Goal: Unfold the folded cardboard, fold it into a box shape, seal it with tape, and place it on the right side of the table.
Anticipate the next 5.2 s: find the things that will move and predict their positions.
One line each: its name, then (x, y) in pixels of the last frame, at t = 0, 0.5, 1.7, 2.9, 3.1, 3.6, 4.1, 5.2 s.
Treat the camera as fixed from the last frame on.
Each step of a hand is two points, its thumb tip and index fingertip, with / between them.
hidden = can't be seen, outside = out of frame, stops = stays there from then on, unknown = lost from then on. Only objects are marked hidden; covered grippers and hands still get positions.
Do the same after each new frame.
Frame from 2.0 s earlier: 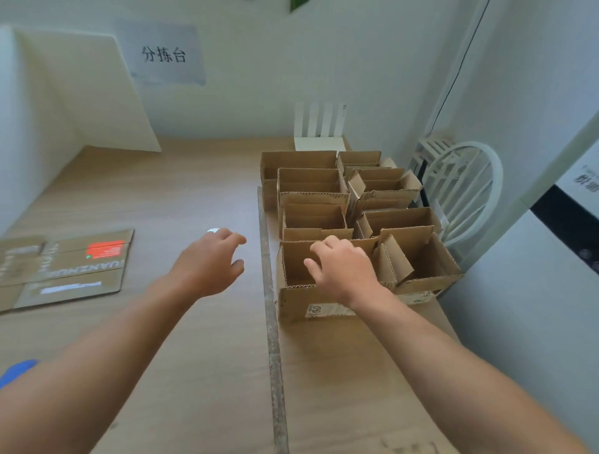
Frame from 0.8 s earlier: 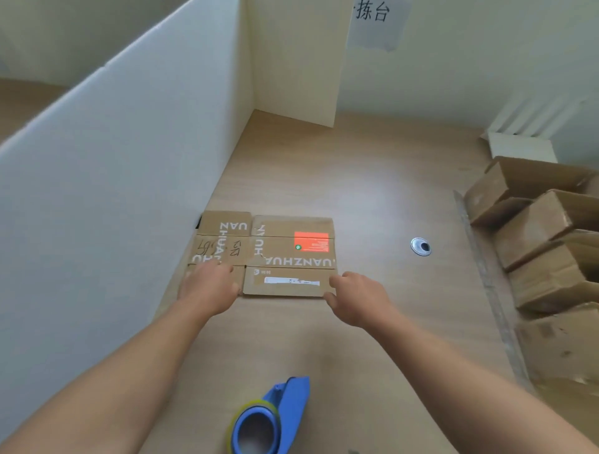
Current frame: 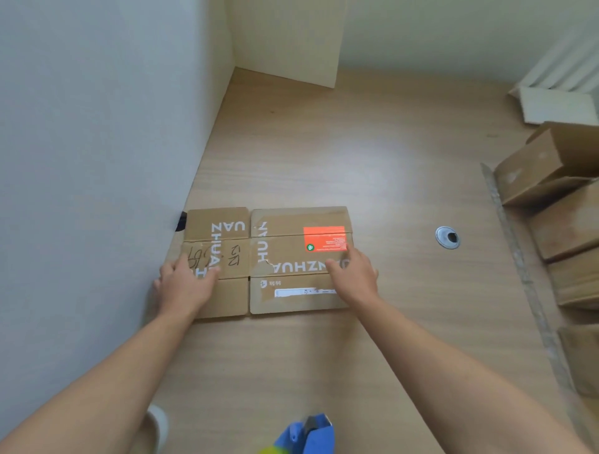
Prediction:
brown cardboard box with orange label: (264, 260) (310, 270) outside outside outside outside outside outside
left hand: (215, 266)/(190, 260) (255, 265)/(234, 241) outside outside outside/(409, 441) outside/(445, 444) outside/(416, 434) outside/(376, 438)
right hand: (328, 260)/(335, 249) (393, 277)/(418, 265) outside outside outside outside outside/(587, 419) outside

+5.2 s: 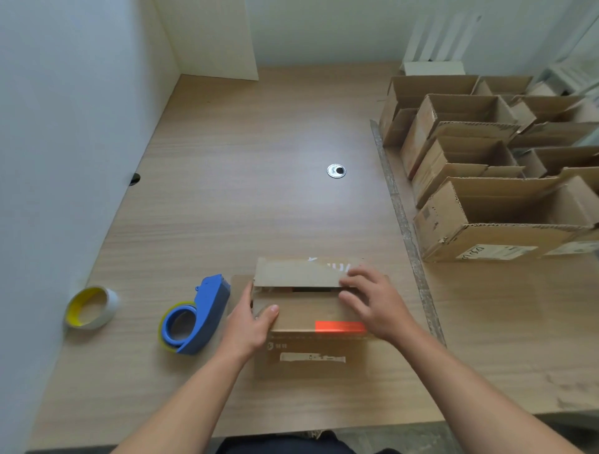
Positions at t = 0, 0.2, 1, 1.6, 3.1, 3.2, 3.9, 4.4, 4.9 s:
blue tape dispenser with yellow roll: (195, 316) (195, 316) (193, 308) (192, 310) (291, 291) stops
left hand: (277, 303)/(250, 278) (277, 304)/(250, 269) (223, 297)/(204, 269) (205, 318)/(194, 281) (287, 308)/(307, 274) (290, 308)/(312, 275) (291, 303)/(314, 274) stops
right hand: (340, 290)/(340, 277) (325, 317)/(328, 282) (299, 308)/(298, 282) (298, 311)/(299, 284) (333, 284)/(330, 292) (343, 281)/(341, 290) (371, 270)/(377, 276) (360, 275)/(361, 282) (352, 275)/(352, 286)

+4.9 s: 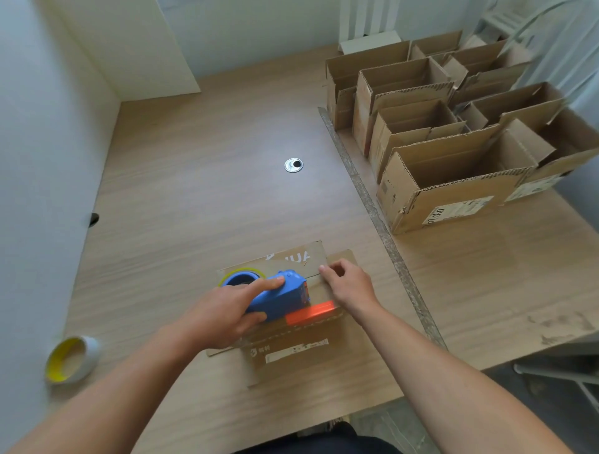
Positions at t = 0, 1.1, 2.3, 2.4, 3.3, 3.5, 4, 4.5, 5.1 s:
brown cardboard box with orange label: (285, 307) (273, 304) (266, 304) (251, 303) (249, 289) (248, 286) (244, 275) (255, 271) (244, 266)
blue tape dispenser with yellow roll: (266, 294) (167, 305) (169, 318) (169, 321) (161, 335) (148, 335) (147, 328) (150, 326) (165, 317)
left hand: (265, 306)/(281, 271) (164, 302)/(198, 276) (168, 314)/(191, 296) (168, 316)/(192, 299) (162, 324)/(179, 293) (144, 328)/(159, 294) (143, 323)/(149, 287) (143, 321)/(149, 285) (160, 318)/(165, 282)
right hand: (322, 265)/(326, 276) (324, 266)/(321, 279) (315, 261)/(330, 248) (275, 273)/(288, 258) (237, 300)/(252, 260) (215, 306)/(238, 265) (232, 313)/(221, 286) (250, 329)/(243, 291) (271, 311)/(277, 280)

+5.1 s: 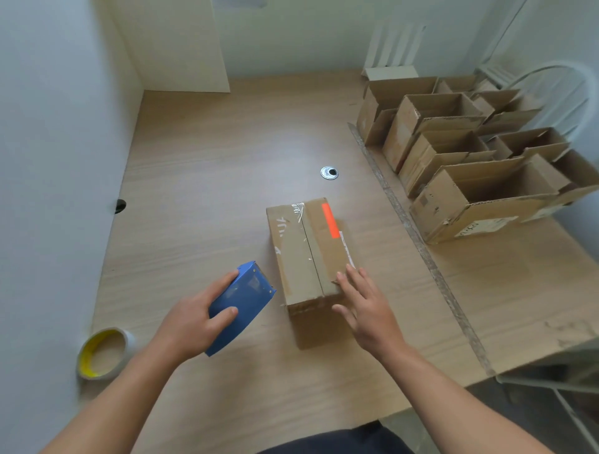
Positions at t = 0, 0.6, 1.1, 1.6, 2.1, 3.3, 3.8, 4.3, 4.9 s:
brown cardboard box with orange label: (309, 262) (310, 260) (310, 260) (310, 260) (310, 260) (310, 260) (310, 257) (307, 259) (295, 254)
blue tape dispenser with yellow roll: (237, 307) (270, 298) (282, 292) (270, 290) (276, 300) (264, 311) stops
left hand: (232, 308)/(237, 271) (258, 310)/(274, 269) (275, 312)/(295, 278) (265, 317)/(289, 296) (262, 320)/(287, 280) (271, 302)/(288, 283) (268, 302)/(287, 282) (267, 302)/(287, 280) (262, 307)/(281, 281)
right hand: (335, 307)/(337, 278) (339, 298)/(336, 283) (318, 282)/(307, 265) (323, 274)/(320, 241) (317, 280)/(320, 288) (357, 284)/(354, 279) (352, 283)/(352, 300) (350, 284)/(353, 283) (335, 282)/(313, 263)

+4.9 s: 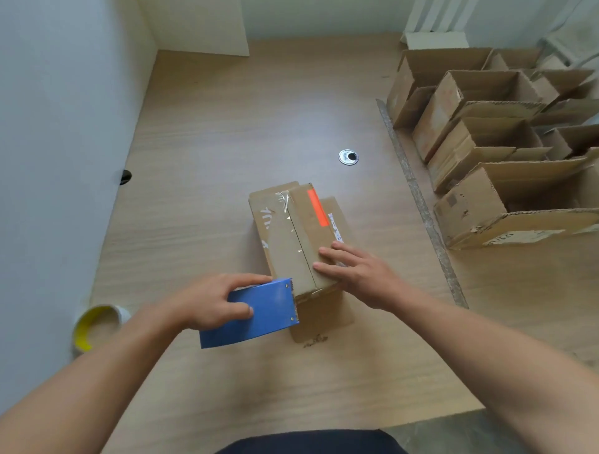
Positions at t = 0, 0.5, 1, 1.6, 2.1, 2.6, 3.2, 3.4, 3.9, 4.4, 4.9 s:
brown cardboard box with orange label: (297, 250) (299, 247) (299, 246) (300, 243) (298, 244) (296, 247) (309, 271) (313, 271) (312, 267) (310, 264) (281, 268)
blue tape dispenser with yellow roll: (248, 313) (211, 329) (220, 308) (231, 307) (237, 300) (227, 307) (193, 293) (194, 296) (190, 298) (196, 300) (202, 301)
left hand: (250, 310)/(275, 282) (213, 325)/(235, 292) (225, 299)/(240, 267) (230, 300)/(244, 265) (234, 291)/(248, 256) (229, 295)/(234, 259) (188, 284)/(189, 246) (191, 288)/(191, 252) (184, 290)/(184, 252) (190, 292)/(192, 254) (198, 297)/(205, 255)
right hand: (338, 282)/(315, 262) (330, 283)/(314, 258) (327, 280)/(316, 262) (291, 288)/(277, 267) (286, 290)/(273, 266) (260, 288)/(261, 242) (275, 289)/(279, 242) (271, 274)/(294, 233) (279, 294)/(279, 261) (287, 299)/(281, 267) (318, 298)/(283, 283)

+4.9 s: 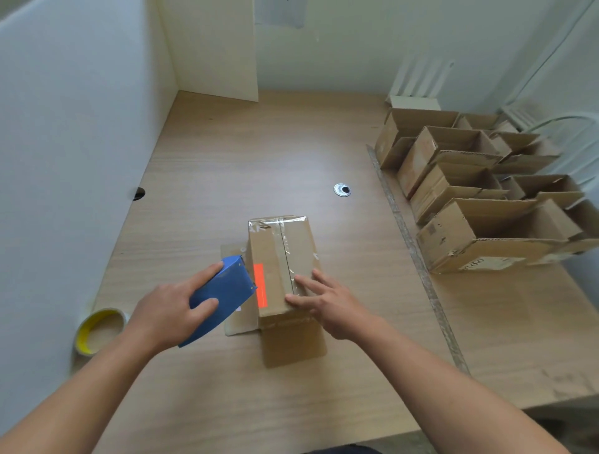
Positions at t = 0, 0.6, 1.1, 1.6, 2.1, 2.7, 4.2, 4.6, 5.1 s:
brown cardboard box with orange label: (284, 279) (285, 278) (285, 278) (285, 278) (285, 278) (285, 278) (272, 268) (271, 264) (269, 262)
blue tape dispenser with yellow roll: (216, 300) (234, 290) (234, 295) (243, 301) (249, 323) (233, 320) (234, 317) (225, 320) (191, 320)
left hand: (213, 295)/(221, 259) (232, 312)/(253, 281) (232, 317)/(254, 288) (236, 324)/(257, 287) (237, 328)/(264, 287) (238, 311)/(261, 292) (239, 308)/(262, 288) (226, 315)/(248, 287) (195, 310)/(212, 281)
right hand: (317, 308)/(285, 292) (290, 280)/(285, 244) (290, 290)/(280, 286) (289, 278)/(285, 288) (323, 293)/(322, 303) (339, 298)/(345, 312) (315, 295)/(290, 278) (310, 296)/(288, 276) (306, 294)/(287, 277)

